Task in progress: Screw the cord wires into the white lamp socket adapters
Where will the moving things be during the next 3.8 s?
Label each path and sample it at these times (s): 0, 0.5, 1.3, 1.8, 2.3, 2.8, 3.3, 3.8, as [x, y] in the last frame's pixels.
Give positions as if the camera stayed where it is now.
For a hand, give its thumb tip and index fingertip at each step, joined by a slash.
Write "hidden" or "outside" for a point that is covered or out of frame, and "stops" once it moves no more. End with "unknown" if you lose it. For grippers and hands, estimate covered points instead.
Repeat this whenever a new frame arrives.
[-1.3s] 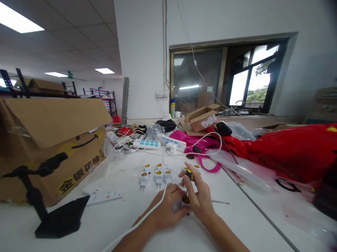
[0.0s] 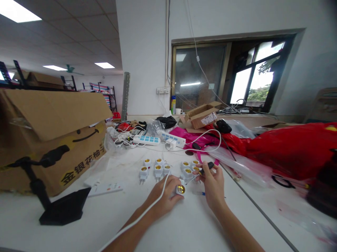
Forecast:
black and yellow screwdriver: [204, 169] [202, 171] [190, 173] [191, 172] [186, 169] [184, 167] [181, 170] [182, 174]
right hand: [204, 160]/[205, 164] [202, 164]/[207, 163] [187, 174]/[189, 162] [187, 174]/[189, 164] [184, 171]/[184, 160] [183, 171]/[182, 167] [179, 179]/[181, 171] [184, 181]/[182, 174]

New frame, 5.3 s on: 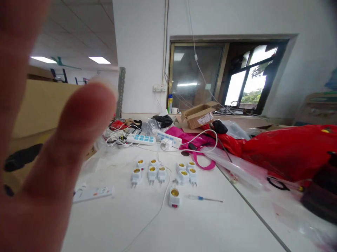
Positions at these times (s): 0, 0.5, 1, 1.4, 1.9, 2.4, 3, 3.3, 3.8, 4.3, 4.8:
black and yellow screwdriver: hidden hidden [212, 188] [200, 185] [186, 192] [184, 192] [185, 190] [184, 190] [179, 191] [174, 187] [173, 186]

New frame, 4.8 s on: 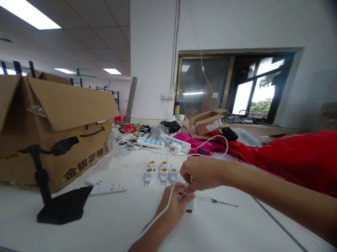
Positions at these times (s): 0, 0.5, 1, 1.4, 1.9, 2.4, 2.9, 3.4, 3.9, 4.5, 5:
black and yellow screwdriver: [190, 180] [191, 175] [192, 174] [191, 175] [193, 175] [193, 174] [199, 183] [196, 174] [195, 174] stops
left hand: [192, 195]/[191, 195] [192, 194]/[194, 197] [195, 200]/[196, 198] [195, 200]/[196, 200] [195, 200]/[196, 197] [194, 207]/[191, 192] [192, 213]/[193, 192] [192, 208]/[191, 193] stops
right hand: [188, 190]/[190, 185] [187, 177]/[186, 167] [189, 176]/[187, 164] [187, 177]/[186, 164] [188, 176]/[189, 165] [190, 177]/[189, 165] [197, 187]/[196, 172] [191, 174]/[191, 166] [187, 172]/[188, 165] stops

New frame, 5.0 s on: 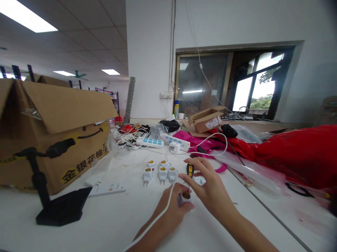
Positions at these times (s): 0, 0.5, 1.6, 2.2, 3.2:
black and yellow screwdriver: [190, 173] [190, 172] [189, 171] [188, 177] [188, 181]
right hand: [184, 172]/[184, 163] [184, 170]/[182, 161] [190, 172]/[186, 172] [192, 180]/[189, 180] [190, 186]/[187, 182]

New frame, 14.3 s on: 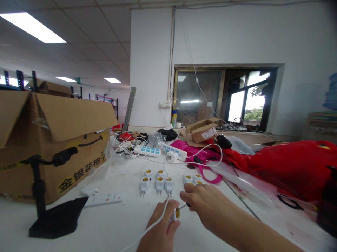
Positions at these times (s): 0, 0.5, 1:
right hand: [195, 207]/[185, 205] [190, 205]/[184, 201] [186, 207]/[185, 207]

